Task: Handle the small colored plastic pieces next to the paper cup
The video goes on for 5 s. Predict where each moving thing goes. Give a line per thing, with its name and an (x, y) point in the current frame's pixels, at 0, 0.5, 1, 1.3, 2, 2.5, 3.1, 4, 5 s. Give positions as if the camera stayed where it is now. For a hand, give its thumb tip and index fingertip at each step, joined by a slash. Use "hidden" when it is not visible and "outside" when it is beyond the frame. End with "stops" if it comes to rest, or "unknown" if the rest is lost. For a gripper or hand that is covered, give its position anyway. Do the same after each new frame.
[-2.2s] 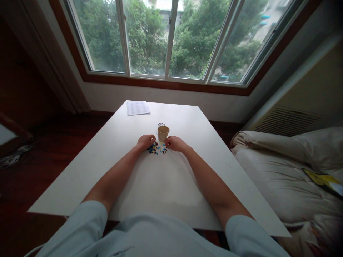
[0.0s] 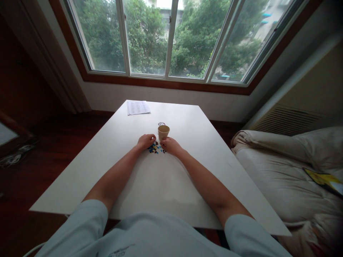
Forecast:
small colored plastic piece: hidden hidden (162, 146) (162, 145) (160, 139) (164, 128) hidden hidden hidden
left hand: (155, 139)/(155, 139) (154, 139)/(155, 139) (155, 139)/(155, 139) (155, 139)/(155, 139) (155, 139)/(155, 139) (155, 139)/(155, 139) (155, 139)/(155, 140) (151, 143)/(151, 143) (154, 144)/(150, 144)
right hand: (162, 146)/(161, 146) (162, 145)/(162, 146) (163, 145)/(162, 146) (163, 145)/(163, 147) (163, 140)/(162, 142) (167, 125)/(164, 125) (177, 133)/(175, 134) (159, 149)/(156, 145) (159, 149)/(156, 147)

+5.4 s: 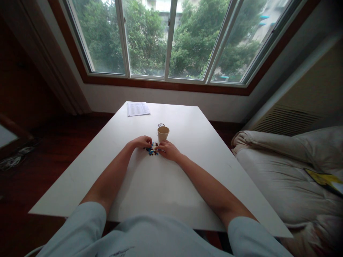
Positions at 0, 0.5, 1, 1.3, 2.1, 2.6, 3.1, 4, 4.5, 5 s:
right hand: (159, 151)/(155, 150) (159, 149)/(157, 147) (158, 149)/(156, 144) (159, 147)/(159, 145) (160, 148)/(158, 147) (161, 144)/(160, 144) (159, 147)/(156, 147) (154, 147)/(152, 146) (154, 145)/(150, 143) (156, 143)/(155, 144)

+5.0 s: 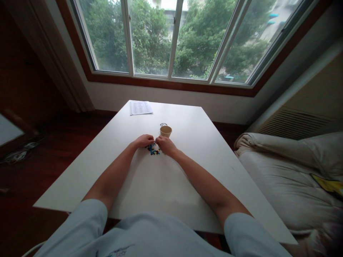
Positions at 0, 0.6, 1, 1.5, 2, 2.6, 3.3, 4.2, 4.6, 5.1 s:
small colored plastic piece: (156, 141) (168, 125) (168, 125) hidden hidden hidden hidden hidden hidden hidden
small colored plastic piece: hidden hidden hidden hidden (157, 144) (158, 144) (156, 142) (161, 129) (167, 126) hidden
right hand: (158, 142)/(157, 143) (170, 124)/(168, 125) (171, 125)/(168, 125) (161, 141)/(159, 143) (161, 146)/(157, 147) (162, 146)/(158, 146) (160, 146)/(157, 145) (163, 130)/(161, 130) (169, 127)/(167, 128) (161, 142)/(160, 143)

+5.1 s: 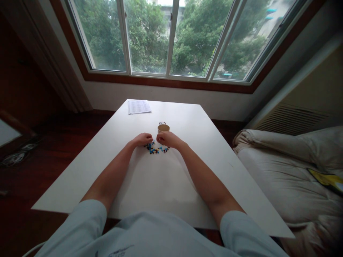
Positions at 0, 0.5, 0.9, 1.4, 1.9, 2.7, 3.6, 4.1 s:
right hand: (160, 141)/(159, 142) (158, 149)/(158, 148) (158, 148)/(159, 147) (158, 150)/(161, 149) (157, 151)/(161, 150) (157, 149)/(160, 148) (158, 149)/(156, 147) (158, 148)/(156, 148)

